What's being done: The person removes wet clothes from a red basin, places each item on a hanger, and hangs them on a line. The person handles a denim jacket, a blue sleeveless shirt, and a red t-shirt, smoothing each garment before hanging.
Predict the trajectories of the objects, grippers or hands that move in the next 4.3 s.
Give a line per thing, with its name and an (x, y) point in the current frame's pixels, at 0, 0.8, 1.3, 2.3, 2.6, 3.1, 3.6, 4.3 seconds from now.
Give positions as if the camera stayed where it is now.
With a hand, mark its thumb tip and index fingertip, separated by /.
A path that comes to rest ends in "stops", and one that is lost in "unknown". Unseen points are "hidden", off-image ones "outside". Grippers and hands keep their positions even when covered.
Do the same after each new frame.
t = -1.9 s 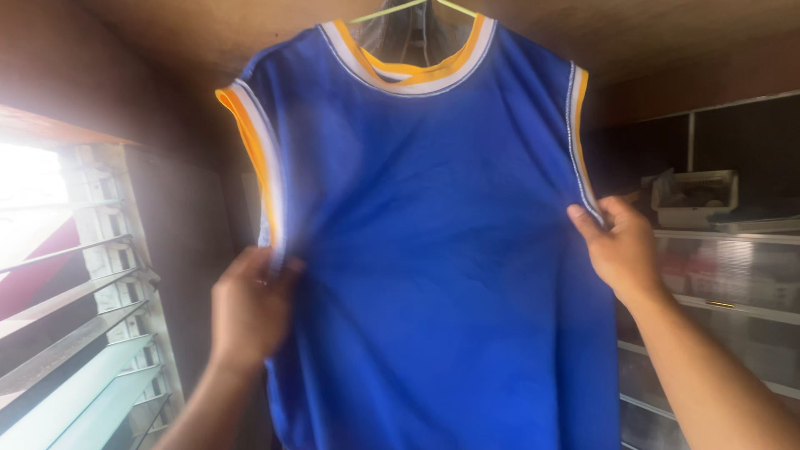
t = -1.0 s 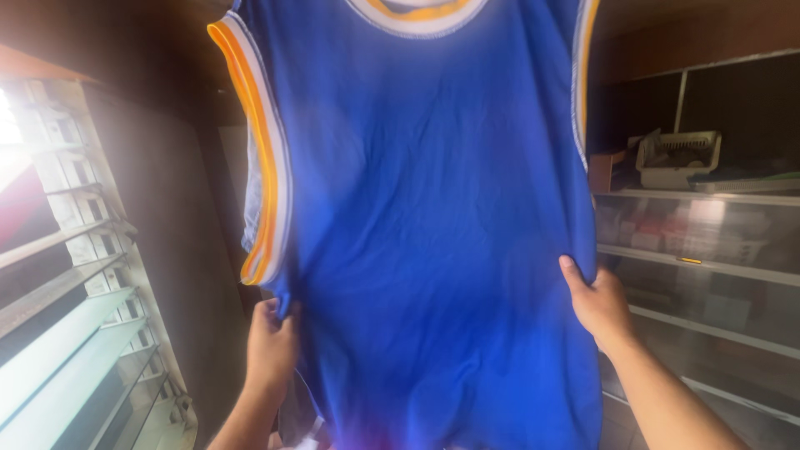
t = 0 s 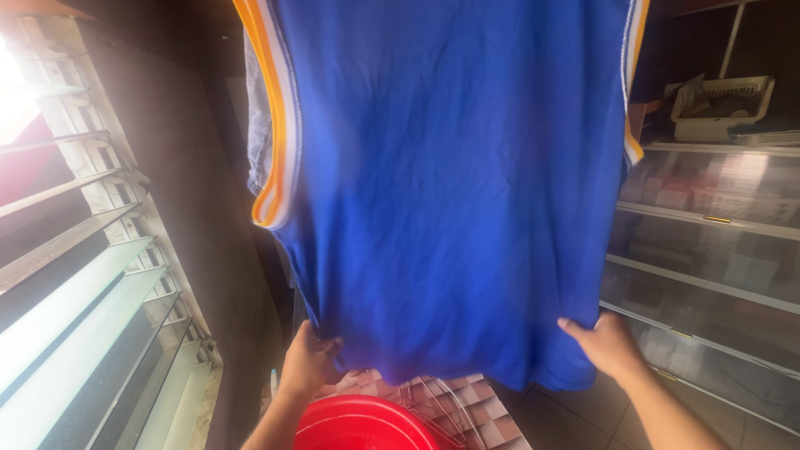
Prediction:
blue sleeveless jersey: (450, 150) (458, 216) (447, 298) stops
left hand: (338, 339)/(331, 329) (350, 382)/(324, 352) outside outside outside outside outside outside
right hand: (560, 322)/(573, 330) (476, 436)/outside outside outside (345, 446)/(341, 445) outside outside outside

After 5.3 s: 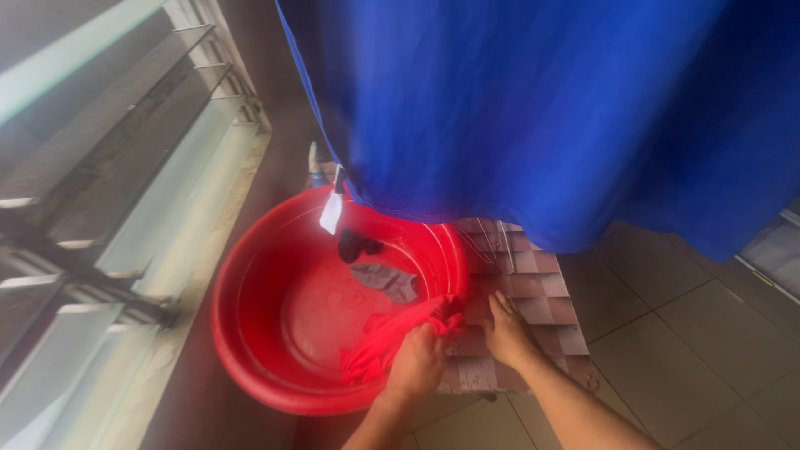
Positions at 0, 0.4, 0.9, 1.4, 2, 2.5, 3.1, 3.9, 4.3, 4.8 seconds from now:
red t-shirt: (390, 340) (390, 327) (394, 335) (389, 340) (378, 339) (351, 332) (239, 425) (164, 343) (138, 357) (98, 361)
wire hanger: (481, 244) (481, 244) (481, 244) (480, 274) (475, 267) (488, 323) (396, 344) (315, 422) stops
left hand: (440, 336)/(440, 335) (446, 314)/(444, 305) (449, 322)/(446, 319) (440, 323)/(436, 323) (425, 317)/(430, 308) (322, 289)/(340, 313) (172, 358)/(196, 355) (143, 284)/(175, 279) (152, 369)/(145, 313) (5, 292)/(49, 299)
right hand: (487, 321)/(493, 293) (463, 280)/(479, 248) (460, 272)/(468, 251) (498, 321)/(495, 315) (499, 277)/(501, 277) (517, 377)/(510, 387) (431, 375)/(426, 387) (196, 393)/(221, 377) (156, 263)/(161, 258) (240, 260)/(269, 259)

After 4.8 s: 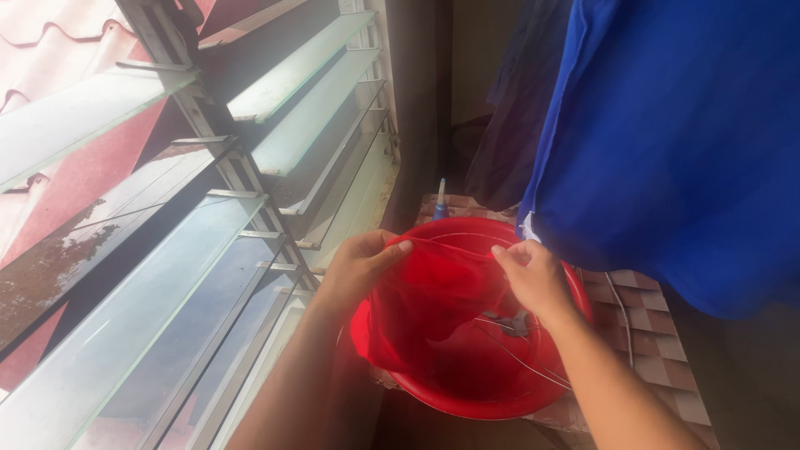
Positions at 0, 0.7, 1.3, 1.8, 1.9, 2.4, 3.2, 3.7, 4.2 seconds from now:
red t-shirt: (425, 302) (448, 329) (474, 315) (465, 311) (469, 315) (470, 322) (466, 318) (482, 324) (475, 340)
left hand: (407, 245)/(411, 255) (443, 308)/(433, 288) (387, 292)/(381, 291) (390, 316)/(390, 304) (391, 327)/(392, 308) (391, 344)/(398, 330) (371, 318)/(375, 297) (357, 308)/(362, 304) (473, 296)/(475, 279)
right hand: (494, 250)/(503, 254) (470, 274)/(460, 277) (542, 247)/(533, 245) (556, 242)/(531, 239) (568, 248)/(530, 240) (537, 254)/(508, 244) (547, 244)/(512, 238) (595, 238)/(536, 254) (508, 288)/(493, 268)

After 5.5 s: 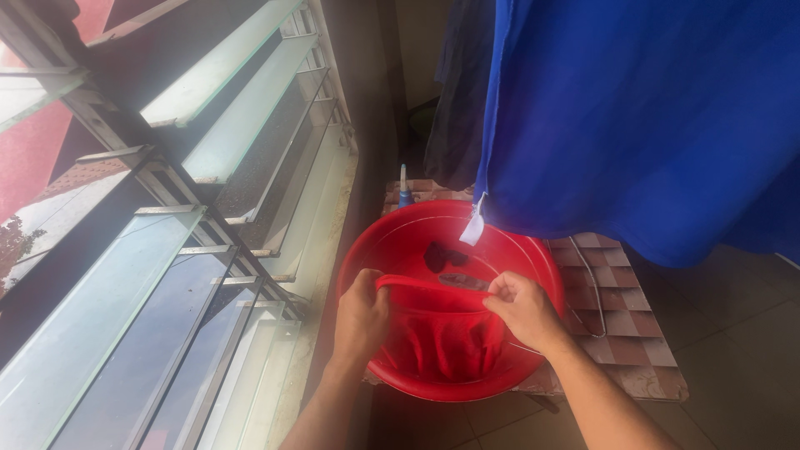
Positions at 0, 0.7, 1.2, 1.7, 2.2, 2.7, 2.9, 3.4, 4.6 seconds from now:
red t-shirt: (440, 328) (434, 352) (433, 353) (437, 353) (442, 344) (442, 353) (444, 351) (439, 355) (426, 352)
wire hanger: (519, 344) (477, 316) (452, 280) (447, 303) (454, 292) (488, 284) (493, 310) (450, 284) (430, 305)
gray sock: (464, 281) (464, 281) (464, 225) (443, 253) (464, 246) (523, 287) (490, 289) stops
left hand: (384, 286)/(378, 275) (413, 316)/(416, 317) (407, 301)/(396, 297) (433, 283)/(419, 267) (441, 262)/(426, 254) (419, 331)/(422, 323) (422, 322)/(425, 325) (422, 303)/(407, 286) (389, 270)/(412, 291)
right hand: (486, 299)/(494, 297) (502, 333)/(517, 320) (499, 307)/(496, 311) (504, 333)/(501, 346) (502, 344)/(505, 336) (509, 321)/(535, 327) (512, 331)/(546, 340) (496, 334)/(512, 335) (473, 340)/(472, 316)

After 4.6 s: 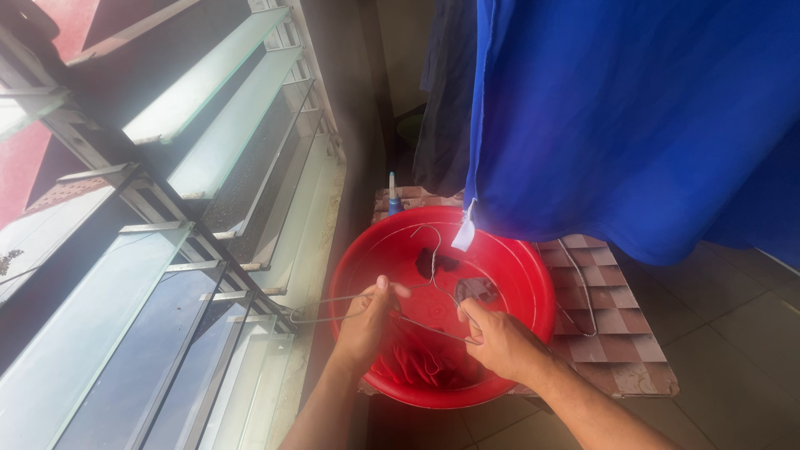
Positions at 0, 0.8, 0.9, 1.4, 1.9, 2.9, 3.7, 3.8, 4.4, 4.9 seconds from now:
red t-shirt: (422, 357) (428, 359) (433, 359) (426, 350) (415, 344) (440, 341) (475, 334) (463, 336) (442, 338) (459, 336)
wire hanger: (425, 310) (438, 307) (449, 307) (465, 250) (451, 268) (459, 287) (451, 271) (458, 276) (467, 303) (464, 291)
left hand: (383, 276)/(406, 297) (426, 293)/(438, 287) (431, 308)/(428, 288) (398, 299)/(393, 297) (389, 286)/(401, 297) (371, 282)/(386, 286) (432, 315)/(428, 306) (407, 306)/(406, 299) (373, 283)/(377, 279) (429, 300)/(424, 295)
right hand: (469, 343)/(467, 320) (469, 275)/(461, 286) (474, 270)/(465, 283) (520, 257)/(512, 259) (469, 263)/(470, 276) (491, 285)/(478, 291) (503, 276)/(494, 280) (506, 287)/(502, 290) (505, 309)/(501, 310) (485, 276)/(486, 277)

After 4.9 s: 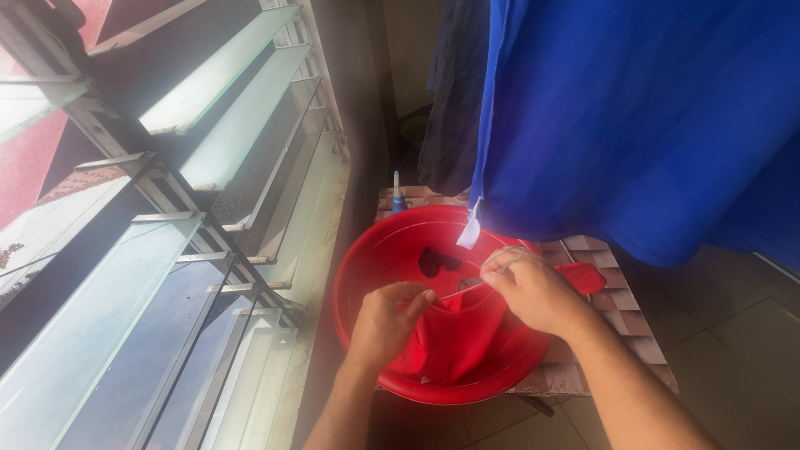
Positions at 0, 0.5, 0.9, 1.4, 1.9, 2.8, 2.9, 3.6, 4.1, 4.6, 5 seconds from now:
red t-shirt: (460, 331) (452, 316) (456, 315) (473, 342) (455, 327) (447, 311) (444, 309) (457, 280) (465, 266) (474, 282) (471, 293)
wire hanger: (465, 288) (479, 257) (493, 259) (491, 275) (431, 262) (410, 232) (415, 230) (490, 160) (534, 133) (505, 165) (489, 185)
left hand: (431, 296)/(426, 291) (381, 299)/(345, 277) (368, 280)/(370, 256) (422, 311)/(429, 295) (396, 287)/(403, 273) (374, 251)/(382, 245) (376, 245)/(384, 240) (390, 318)/(355, 285) (374, 314)/(377, 312) (410, 212)/(389, 176) (460, 194)/(448, 190)
right hand: (486, 273)/(487, 274) (505, 244)/(498, 247) (533, 237)/(527, 248) (522, 234)/(520, 245) (494, 257)/(489, 239) (525, 240)/(524, 219) (511, 236)/(507, 225) (558, 196)/(560, 187) (594, 178)/(595, 173) (570, 196)/(570, 191) (544, 216)/(548, 203)

